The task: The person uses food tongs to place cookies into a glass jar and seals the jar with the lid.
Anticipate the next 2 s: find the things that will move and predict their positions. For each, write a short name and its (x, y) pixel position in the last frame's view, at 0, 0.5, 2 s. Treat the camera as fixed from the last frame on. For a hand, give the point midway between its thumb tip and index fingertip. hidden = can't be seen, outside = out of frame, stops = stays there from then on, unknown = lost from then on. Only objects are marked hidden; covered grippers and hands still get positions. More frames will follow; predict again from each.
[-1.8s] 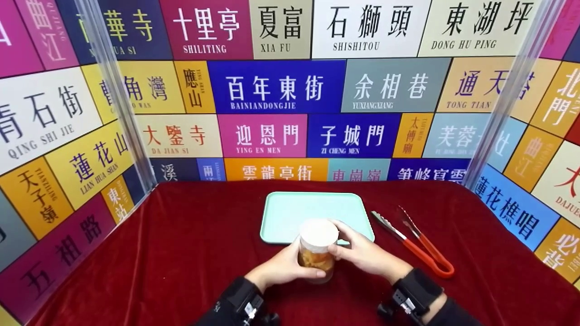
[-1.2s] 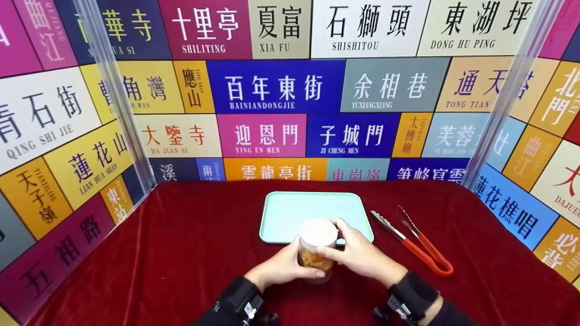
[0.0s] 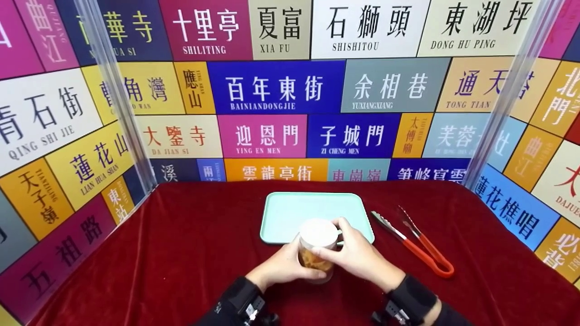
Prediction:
white screw-on jar lid: (318, 235) (318, 234) (228, 193)
clear jar of cookies: (315, 261) (316, 261) (232, 213)
left hand: (329, 248) (329, 247) (239, 205)
right hand: (325, 233) (324, 233) (341, 223)

